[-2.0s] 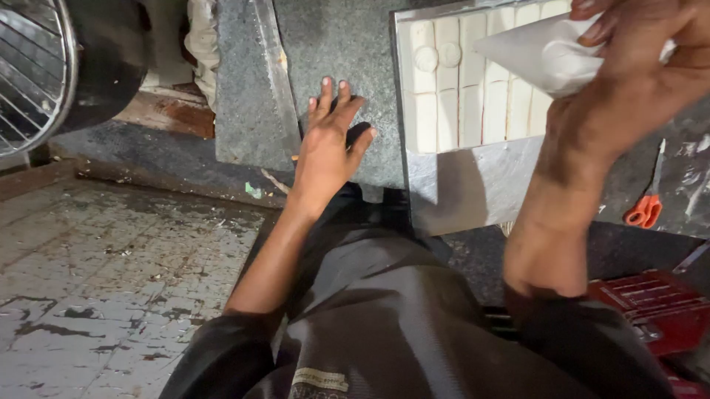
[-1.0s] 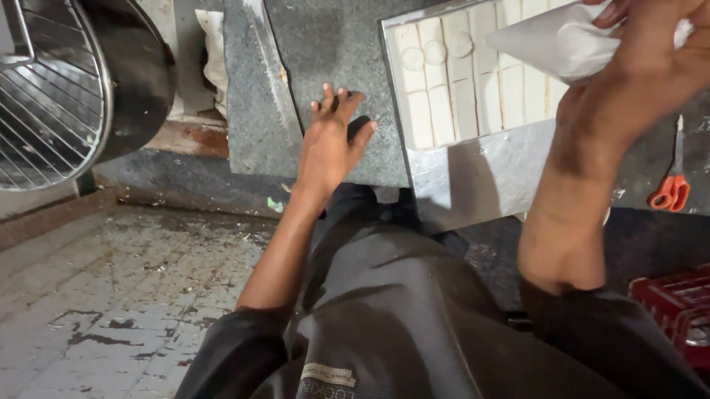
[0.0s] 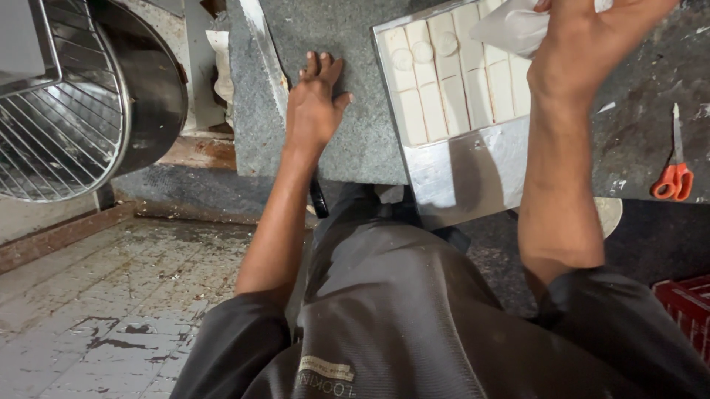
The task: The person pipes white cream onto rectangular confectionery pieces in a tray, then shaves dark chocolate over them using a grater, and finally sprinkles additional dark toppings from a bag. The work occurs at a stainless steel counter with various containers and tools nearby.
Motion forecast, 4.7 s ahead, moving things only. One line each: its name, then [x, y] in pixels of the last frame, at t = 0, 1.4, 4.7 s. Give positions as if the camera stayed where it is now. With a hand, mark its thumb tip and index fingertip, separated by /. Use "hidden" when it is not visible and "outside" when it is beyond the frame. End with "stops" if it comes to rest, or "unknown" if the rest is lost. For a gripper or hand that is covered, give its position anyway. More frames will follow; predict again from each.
white piping bag: [518, 27] [575, 12] hidden
left hand: [348, 98]/[335, 58] [374, 118]/[352, 80] [378, 119]/[357, 86]

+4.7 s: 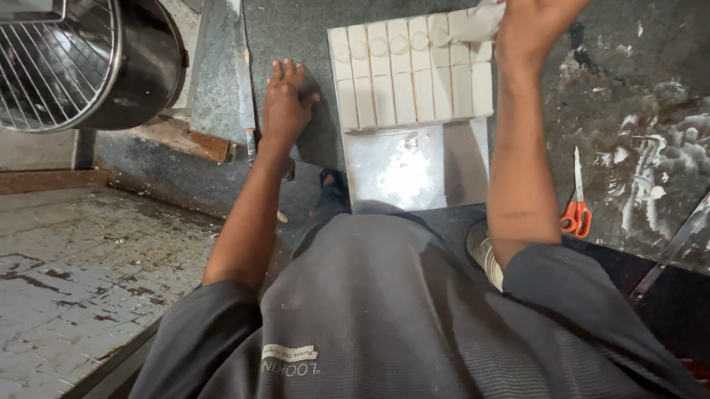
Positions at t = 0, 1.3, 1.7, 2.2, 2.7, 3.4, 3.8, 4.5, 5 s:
white piping bag: hidden hidden [345, 96] [333, 103] [354, 102] [386, 89] [377, 95] [405, 95] [414, 89]

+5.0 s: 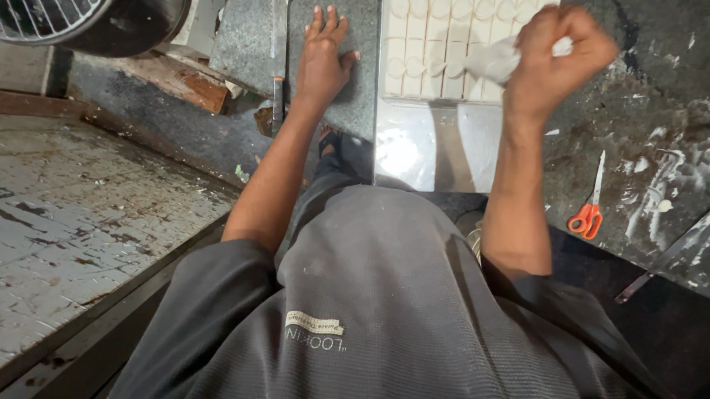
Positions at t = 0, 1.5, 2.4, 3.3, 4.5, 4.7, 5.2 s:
white piping bag: [497, 61] [542, 63] [572, 49] [585, 48] [690, 51] [644, 140] [585, 338]
left hand: [355, 56]/[345, 20] [356, 55]/[346, 18] [356, 55]/[346, 19] [358, 55]/[347, 18] [364, 51]/[352, 19] [390, 93]/[376, 75] [557, 357]/[572, 305]
right hand: [550, 2]/[544, 51] [608, 2]/[600, 52] outside/[646, 32] [656, 7]/[667, 29] outside outside [664, 346]/[620, 339]

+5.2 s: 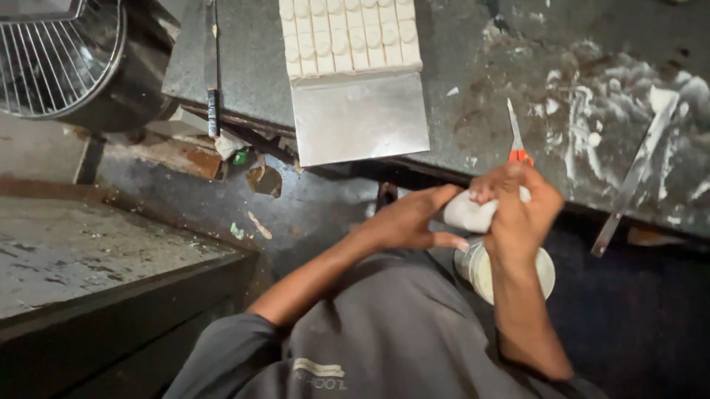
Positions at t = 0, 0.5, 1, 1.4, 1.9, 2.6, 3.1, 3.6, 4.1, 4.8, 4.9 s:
white piping bag: [472, 211] outside outside outside outside outside outside outside outside outside outside
left hand: [466, 252]/[468, 196] outside outside outside outside outside outside outside outside outside outside
right hand: [512, 166]/[492, 190] outside outside outside outside outside outside outside outside outside outside

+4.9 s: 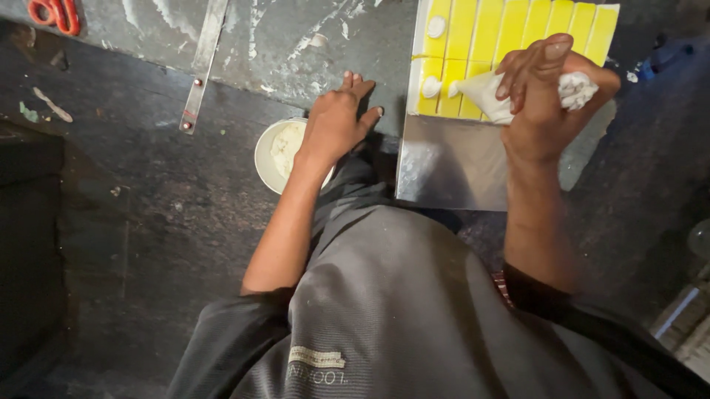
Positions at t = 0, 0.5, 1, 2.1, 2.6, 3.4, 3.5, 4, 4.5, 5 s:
white piping bag: [490, 95] [523, 97] [520, 103] [577, 100] [575, 105] [603, 104] [603, 108] [613, 106] [646, 99] [647, 106]
left hand: [377, 112]/[370, 81] [380, 111]/[372, 80] [381, 111]/[375, 80] [387, 110]/[379, 80] [389, 107]/[380, 81] [393, 107]/[383, 82] [393, 105]/[383, 82] [398, 104]/[387, 82] stops
right hand: [554, 59]/[555, 62] [600, 62]/[585, 67] [579, 69]/[576, 71] [661, 66]/[658, 70] [648, 72]/[644, 75] [677, 71]/[679, 73] [680, 69]/[683, 74] [686, 67]/[691, 78] outside outside

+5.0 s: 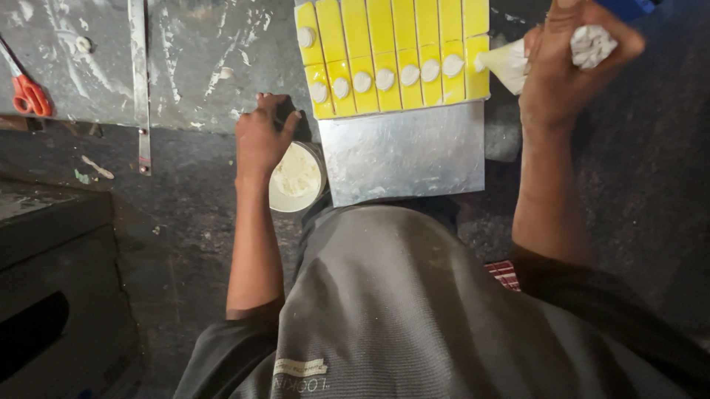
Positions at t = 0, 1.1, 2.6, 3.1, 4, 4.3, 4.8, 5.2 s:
white piping bag: [511, 64] [319, 94] [363, 2] [364, 14] [380, 13] [416, 2] [415, 7] hidden
left hand: [297, 114]/[283, 98] [293, 132]/[266, 78] [279, 113]/[261, 82] [280, 111]/[263, 82] [284, 109]/[266, 80] stops
right hand: [565, 11]/[590, 19] [404, 0]/[398, 85] outside outside outside outside outside unknown

